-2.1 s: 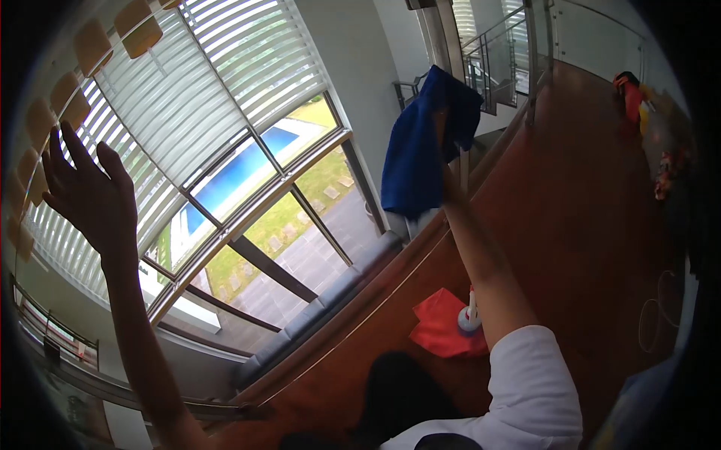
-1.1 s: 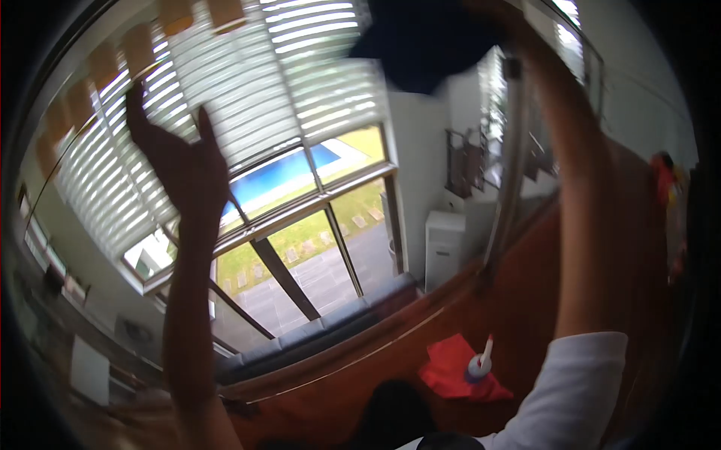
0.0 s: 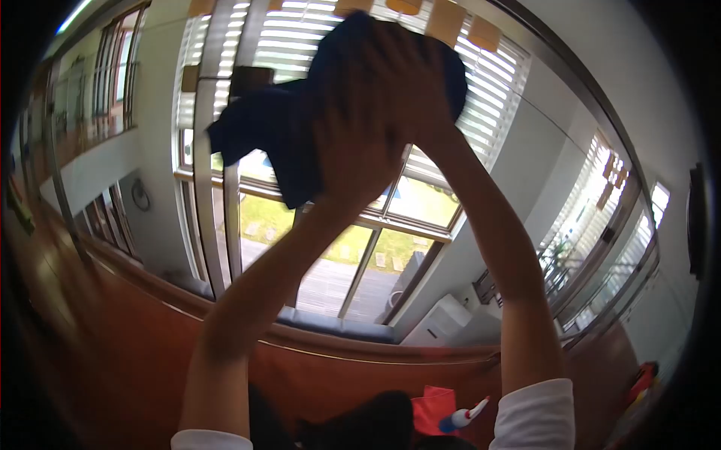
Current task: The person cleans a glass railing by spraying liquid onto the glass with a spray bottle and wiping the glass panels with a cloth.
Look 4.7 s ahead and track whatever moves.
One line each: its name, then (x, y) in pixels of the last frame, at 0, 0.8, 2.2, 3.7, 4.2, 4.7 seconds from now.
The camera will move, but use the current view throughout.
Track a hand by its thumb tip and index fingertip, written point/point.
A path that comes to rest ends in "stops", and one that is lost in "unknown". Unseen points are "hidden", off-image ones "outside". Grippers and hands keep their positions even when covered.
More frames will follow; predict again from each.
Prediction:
blue cleaning cloth: (332, 101) (282, 99) (303, 168) hidden (396, 153) (274, 310)
left hand: (397, 128)/(376, 78) (289, 141)/(266, 104) (295, 205)/(258, 169) unknown
right hand: (365, 88)/(367, 54) (258, 27)/(285, 38) (288, 144)/(276, 96) unknown

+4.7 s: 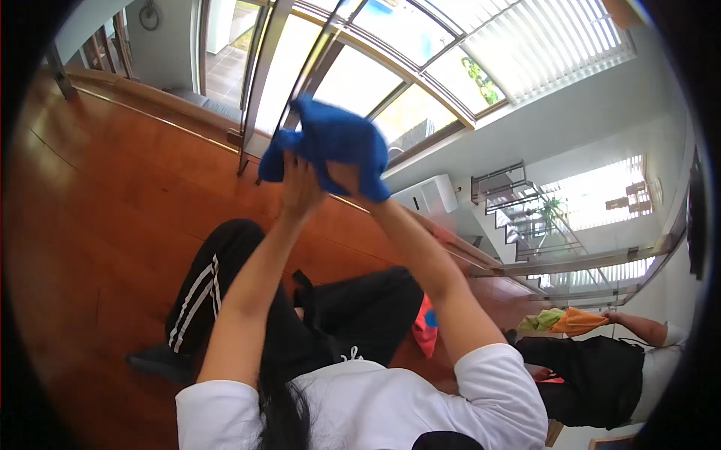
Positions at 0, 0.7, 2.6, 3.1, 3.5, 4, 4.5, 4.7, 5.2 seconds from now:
blue cleaning cloth: (330, 141) (432, 61) (360, 210) (551, 248) (553, 243) (593, 239) (526, 250) (482, 261) (479, 271)
left hand: (330, 172)/(314, 144) (389, 94)/(359, 53) (505, 123)/(539, 92) (581, 181)/(611, 174) (587, 180)/(615, 165) (588, 186)/(616, 166) stops
right hand: (324, 151)/(322, 135) (456, 12)/outside (362, 193)/(358, 176) (580, 229)/(591, 231) (565, 230)/(578, 234) (626, 212)/(638, 220) (554, 256)/(559, 261) (499, 260)/(500, 261) (496, 263)/(498, 262)

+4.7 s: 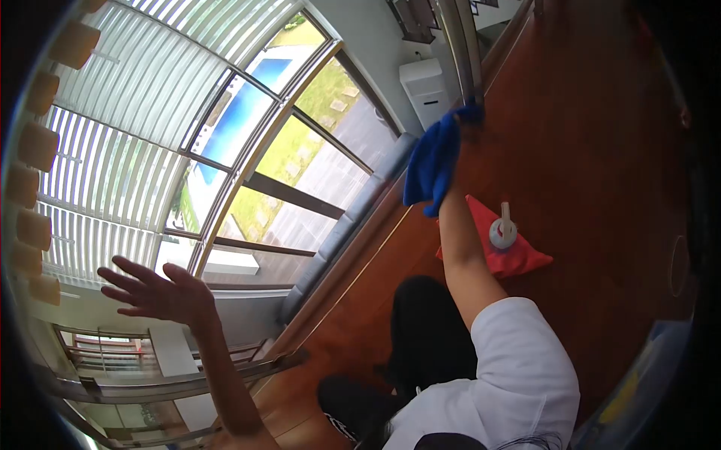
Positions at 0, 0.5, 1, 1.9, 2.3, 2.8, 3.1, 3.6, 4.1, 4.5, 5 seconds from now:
blue cleaning cloth: (435, 160) (452, 163) (378, 247) (319, 336) (360, 299) (314, 338) (306, 328) (350, 319) (377, 282) (316, 344) (135, 136)
left hand: (167, 263)/(113, 254) (169, 260)/(113, 254) (172, 262)/(117, 251) (170, 278)/(121, 274) (334, 336)/(345, 330) (302, 354)/(297, 340) (290, 332)/(291, 320) (331, 325)/(331, 317) (352, 288)/(359, 284) (306, 347)/(310, 339) (116, 408)/(105, 402)
right hand: (440, 131)/(445, 122) (447, 130)/(449, 122) (364, 216)/(359, 215) (293, 315)/(297, 313) (326, 281)/(324, 285) (344, 319)/(343, 318) (388, 323)/(378, 326) (382, 304)/(371, 319) (381, 312)/(369, 324) (335, 349)/(336, 344) (36, 111)/(124, 21)

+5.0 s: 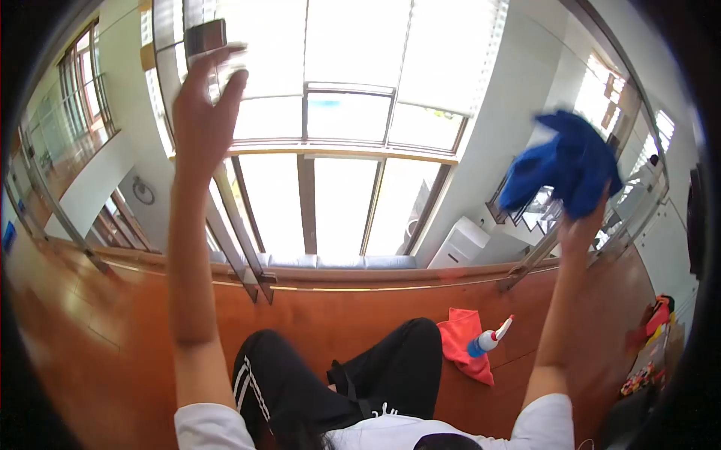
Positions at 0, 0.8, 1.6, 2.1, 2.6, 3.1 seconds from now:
blue cleaning cloth: (563, 165) (468, 1) outside (376, 54) (284, 63) (356, 106)
left hand: (242, 78)/(239, 57) outside outside (167, 11)/outside (156, 24)/(152, 6) (128, 11)/outside
right hand: (601, 185)/(589, 167) outside outside (360, 29)/(384, 46) (275, 62)/(273, 79) (330, 118)/(355, 139)

